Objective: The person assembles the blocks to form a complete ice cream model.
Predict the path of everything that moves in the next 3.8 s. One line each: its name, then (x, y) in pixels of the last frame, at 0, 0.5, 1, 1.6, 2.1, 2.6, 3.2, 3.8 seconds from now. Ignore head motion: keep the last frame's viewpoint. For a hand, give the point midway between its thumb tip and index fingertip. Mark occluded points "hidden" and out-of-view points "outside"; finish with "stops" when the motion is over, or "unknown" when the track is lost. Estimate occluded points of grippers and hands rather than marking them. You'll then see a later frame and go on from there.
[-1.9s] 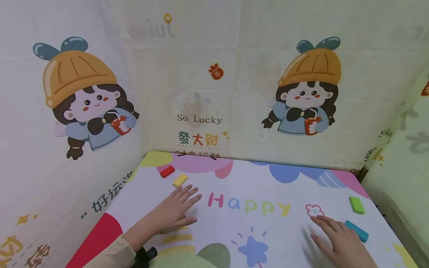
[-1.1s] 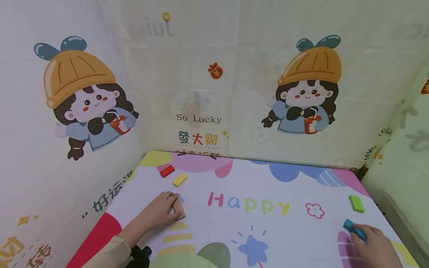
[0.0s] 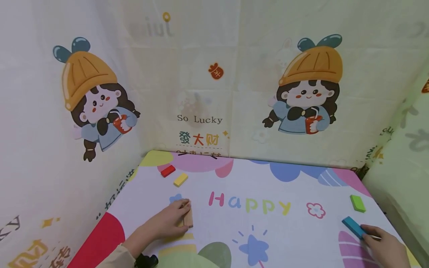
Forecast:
long natural wooden block: (188, 214) (199, 221) (213, 227) (229, 235) (239, 237) (243, 239) (244, 239) (248, 240)
blue block: (354, 228) (345, 222) (332, 217) (312, 211) (299, 206) (287, 204) (272, 204) (262, 204)
left hand: (189, 219) (199, 225) (212, 235) (229, 243) (240, 248) (244, 253) (246, 253) (249, 254)
right hand: (368, 238) (358, 232) (345, 223) (324, 214) (310, 209) (298, 207) (282, 207) (271, 207)

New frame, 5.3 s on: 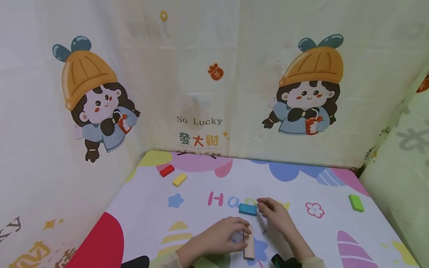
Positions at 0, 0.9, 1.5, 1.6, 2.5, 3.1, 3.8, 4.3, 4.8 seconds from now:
blue block: (248, 209) (248, 211) (248, 217) (248, 217) (250, 223) stops
left hand: (249, 243) (240, 212) (240, 220) (240, 220) (244, 230) (256, 245) (253, 249) stops
right hand: (258, 205) (266, 206) (264, 213) (265, 213) (268, 220) (271, 223) (305, 217) (335, 213) (360, 217)

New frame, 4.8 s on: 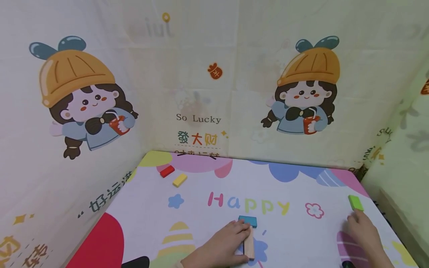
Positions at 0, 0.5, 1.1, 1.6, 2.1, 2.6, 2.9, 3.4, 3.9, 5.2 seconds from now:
green block: (356, 203) (354, 201) (353, 201) (345, 199) (333, 197) (322, 195) (316, 195) (306, 193) (294, 195) (280, 201)
right hand: (358, 215) (361, 212) (356, 214) (347, 210) (339, 207) (327, 206) (322, 203) (312, 202) (302, 205) (289, 208)

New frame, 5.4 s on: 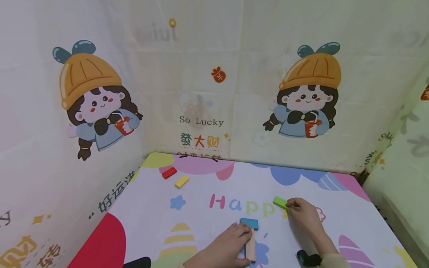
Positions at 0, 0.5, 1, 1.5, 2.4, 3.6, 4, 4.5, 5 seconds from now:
green block: (281, 203) (276, 202) (269, 202) (260, 202) (258, 202) (252, 204) (250, 207) (250, 212) (250, 214)
left hand: (254, 252) (254, 251) (254, 251) (254, 251) (248, 200) (238, 197) (236, 200) (234, 206) (234, 210)
right hand: (290, 211) (284, 210) (278, 208) (268, 207) (276, 200) (269, 204) (267, 206) (267, 212) (267, 214)

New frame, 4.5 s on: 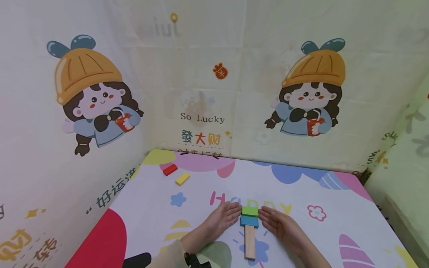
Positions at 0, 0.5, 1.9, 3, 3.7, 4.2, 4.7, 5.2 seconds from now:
yellow block: (182, 179) (182, 179) (182, 179) (184, 178) (191, 179) (202, 182) (211, 185) (218, 186)
left hand: (235, 204) (234, 209) (216, 199) (180, 188) (189, 191) (199, 195) (208, 198) (216, 200)
right hand: (267, 210) (267, 213) (248, 247) stops

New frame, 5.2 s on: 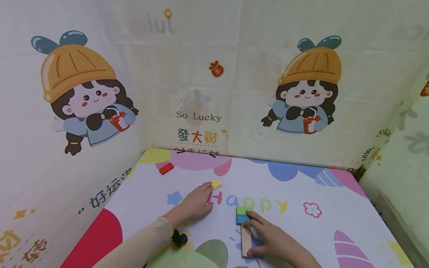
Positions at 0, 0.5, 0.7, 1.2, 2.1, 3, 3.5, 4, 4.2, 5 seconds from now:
yellow block: (215, 185) (225, 188) (229, 190) (237, 195) (236, 196) (242, 199) (244, 202) stops
left hand: (213, 199) (222, 200) (224, 201) (230, 206) (225, 198) (232, 200) unknown
right hand: (243, 244) (243, 244) (243, 243) (243, 243) (249, 197) (255, 202) (257, 208) (256, 211) stops

